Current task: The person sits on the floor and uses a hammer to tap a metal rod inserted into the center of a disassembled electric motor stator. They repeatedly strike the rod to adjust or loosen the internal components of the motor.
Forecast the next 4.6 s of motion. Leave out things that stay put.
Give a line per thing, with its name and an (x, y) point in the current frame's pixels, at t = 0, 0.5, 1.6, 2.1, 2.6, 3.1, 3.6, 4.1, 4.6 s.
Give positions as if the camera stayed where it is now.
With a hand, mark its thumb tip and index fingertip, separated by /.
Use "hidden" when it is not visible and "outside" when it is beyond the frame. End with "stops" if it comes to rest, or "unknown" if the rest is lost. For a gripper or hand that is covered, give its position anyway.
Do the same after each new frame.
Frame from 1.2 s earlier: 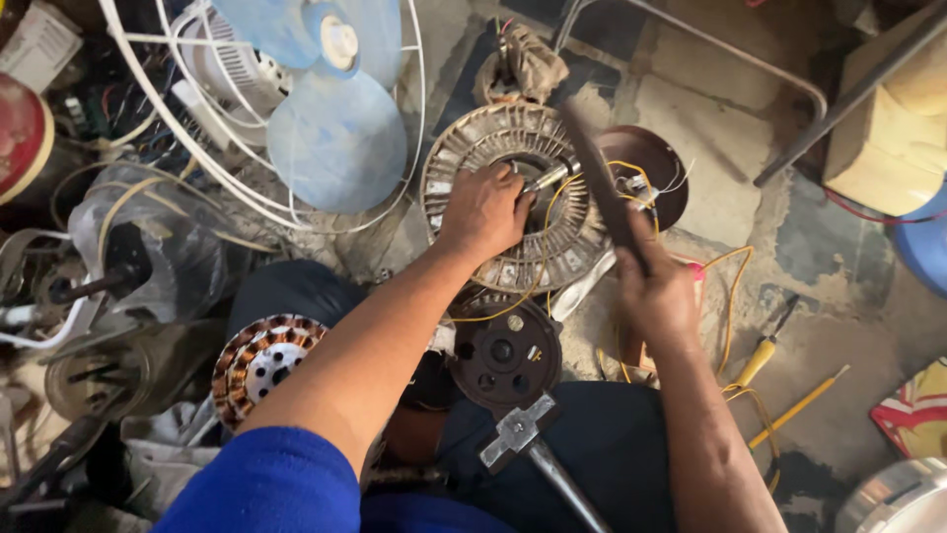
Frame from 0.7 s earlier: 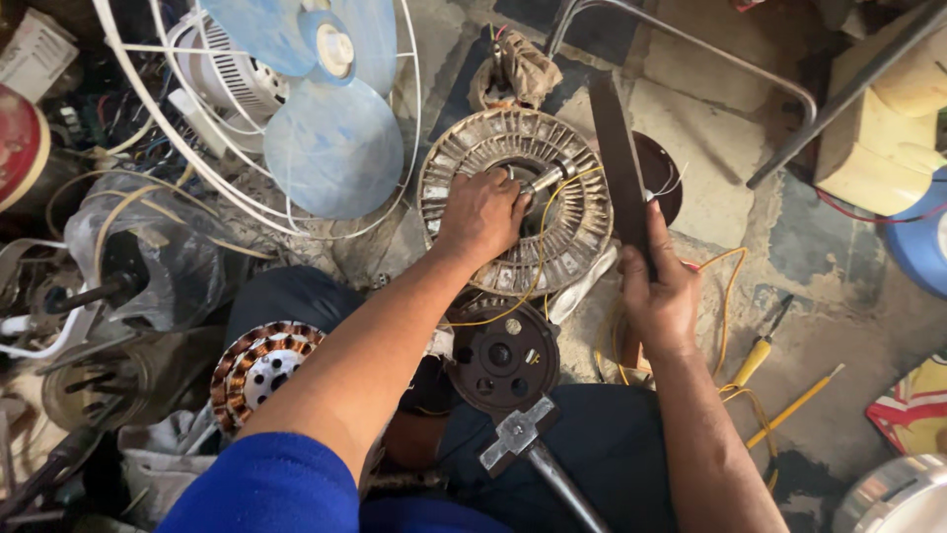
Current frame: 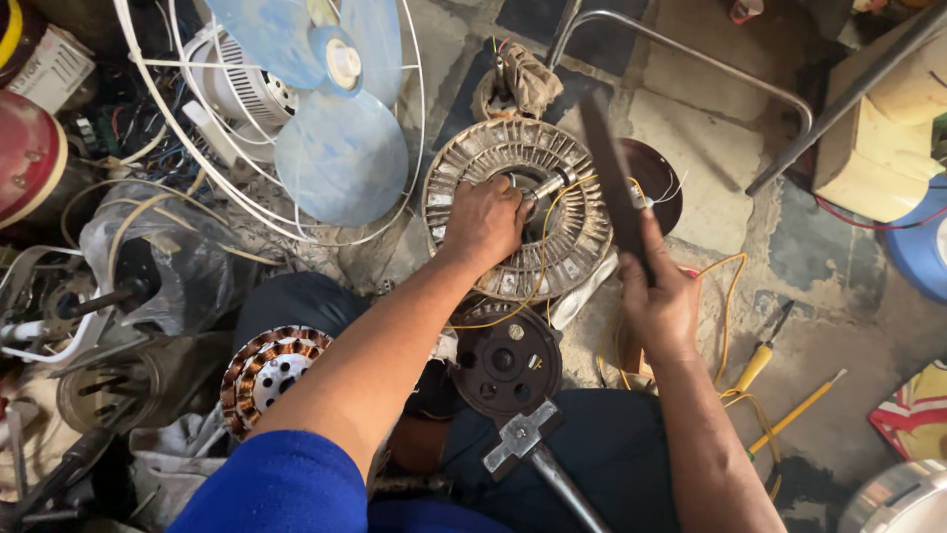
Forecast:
short steel motor shaft: (543, 190) (543, 190) (541, 189) (539, 189) (518, 121) (527, 80) (558, 126) (519, 149) (517, 192)
long flat metal file: (614, 185) (585, 208) (612, 180) (581, 204) (648, 191) (641, 198) (649, 199) (649, 201) (642, 206)
left hand: (528, 207)/(513, 208) (528, 208)/(515, 211) (527, 205)/(512, 209) (527, 203)/(511, 207) (500, 162)/(482, 155) (494, 163)/(469, 155) (498, 192)/(506, 208) (488, 164)/(473, 181) (507, 185)/(484, 186)
right hand: (622, 260)/(642, 214) (608, 263)/(624, 216) (613, 258)/(631, 211) (600, 263)/(607, 215) (638, 251)/(658, 243) (639, 258)/(660, 244) (643, 258)/(664, 248) (640, 263)/(665, 252) (633, 263)/(661, 249)

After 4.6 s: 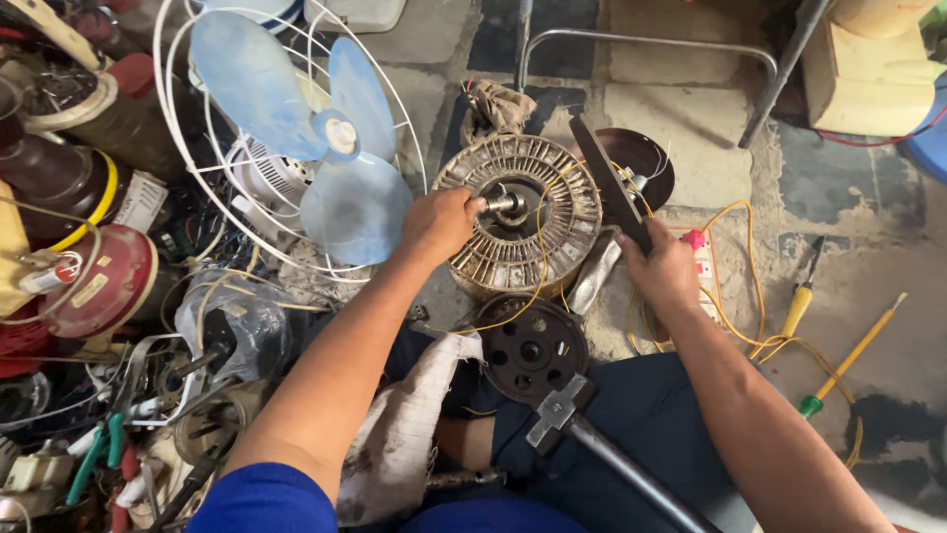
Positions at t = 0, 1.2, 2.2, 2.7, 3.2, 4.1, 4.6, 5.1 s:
short steel motor shaft: (493, 204) (500, 201) (507, 188) (518, 182) (515, 189) (465, 170) (485, 182) (499, 192)
long flat metal file: (613, 187) (606, 187) (562, 196) (561, 178) (543, 188) (533, 156) (549, 194) (560, 239)
left hand: (481, 200)/(465, 208) (485, 194)/(470, 204) (510, 192)/(496, 193) (511, 193)/(498, 201) (511, 195)/(495, 206) (467, 194)/(454, 197) (478, 199)/(467, 202) (493, 206)/(480, 205)
right hand: (620, 239)/(646, 221) (614, 243)/(640, 224) (593, 249)/(601, 202) (586, 240)/(588, 191) (580, 236)/(572, 185) (557, 213)/(570, 173) (557, 241)/(583, 214) (711, 303)/(733, 290)

